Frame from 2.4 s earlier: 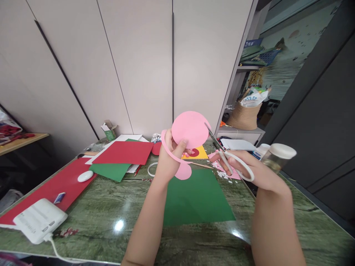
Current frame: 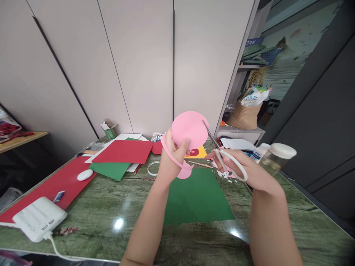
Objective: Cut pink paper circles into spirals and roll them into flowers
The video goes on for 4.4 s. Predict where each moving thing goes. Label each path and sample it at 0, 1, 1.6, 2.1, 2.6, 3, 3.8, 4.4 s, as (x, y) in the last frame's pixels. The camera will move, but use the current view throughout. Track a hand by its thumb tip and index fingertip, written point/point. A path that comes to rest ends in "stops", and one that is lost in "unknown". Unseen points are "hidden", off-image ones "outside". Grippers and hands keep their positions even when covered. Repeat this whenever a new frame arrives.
right hand: (220, 157)/(207, 159) (218, 156)/(211, 163) (219, 156)/(214, 165) stops

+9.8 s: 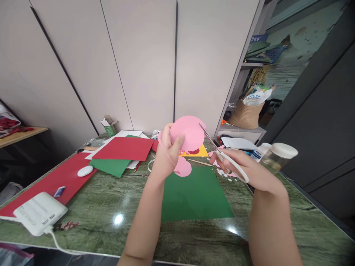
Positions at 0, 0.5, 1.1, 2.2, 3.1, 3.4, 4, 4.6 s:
left hand: (184, 133)/(183, 130) (182, 131)/(179, 127) (184, 133)/(183, 131) (190, 137)/(185, 128) (186, 133)/(182, 127) (189, 135)/(185, 130) (186, 133)/(182, 129) (189, 135)/(186, 132)

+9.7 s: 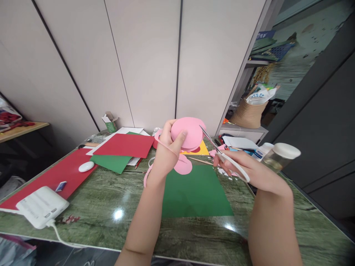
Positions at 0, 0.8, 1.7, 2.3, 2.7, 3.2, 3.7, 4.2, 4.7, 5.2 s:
white-handled scissors: (218, 150) (219, 151) (228, 152) (226, 150) stops
left hand: (188, 130)/(185, 124) (190, 133)/(189, 129) (183, 129)/(182, 125) (187, 131)/(185, 125) (188, 132)/(186, 124) (189, 132)/(187, 124) (189, 132)/(186, 117) (191, 133)/(190, 119) stops
right hand: (221, 162)/(215, 167) (223, 163)/(214, 167) (231, 165)/(228, 172) (230, 162)/(225, 167) (227, 162)/(226, 169) (226, 162)/(226, 169) (227, 163)/(227, 170) (227, 163)/(224, 167) stops

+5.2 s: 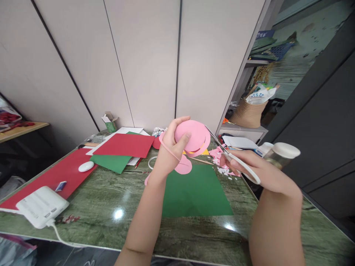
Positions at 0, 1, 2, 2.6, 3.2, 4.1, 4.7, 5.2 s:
pink paper circle with spiral strip: (192, 137) (191, 136) (189, 137) (192, 137) (191, 136) (201, 139) (200, 138) (191, 132)
white-handled scissors: (225, 150) (224, 150) (230, 148) hidden hidden (236, 137) (240, 137) (226, 150)
left hand: (190, 132)/(189, 119) (190, 132)/(188, 119) (188, 133)/(188, 119) (191, 133)/(191, 119) (190, 133)/(188, 119) (202, 136)/(196, 123) (199, 134)/(192, 122) (190, 129)/(182, 115)
right hand: (227, 163)/(224, 168) (226, 162)/(225, 170) (231, 158)/(232, 168) unknown

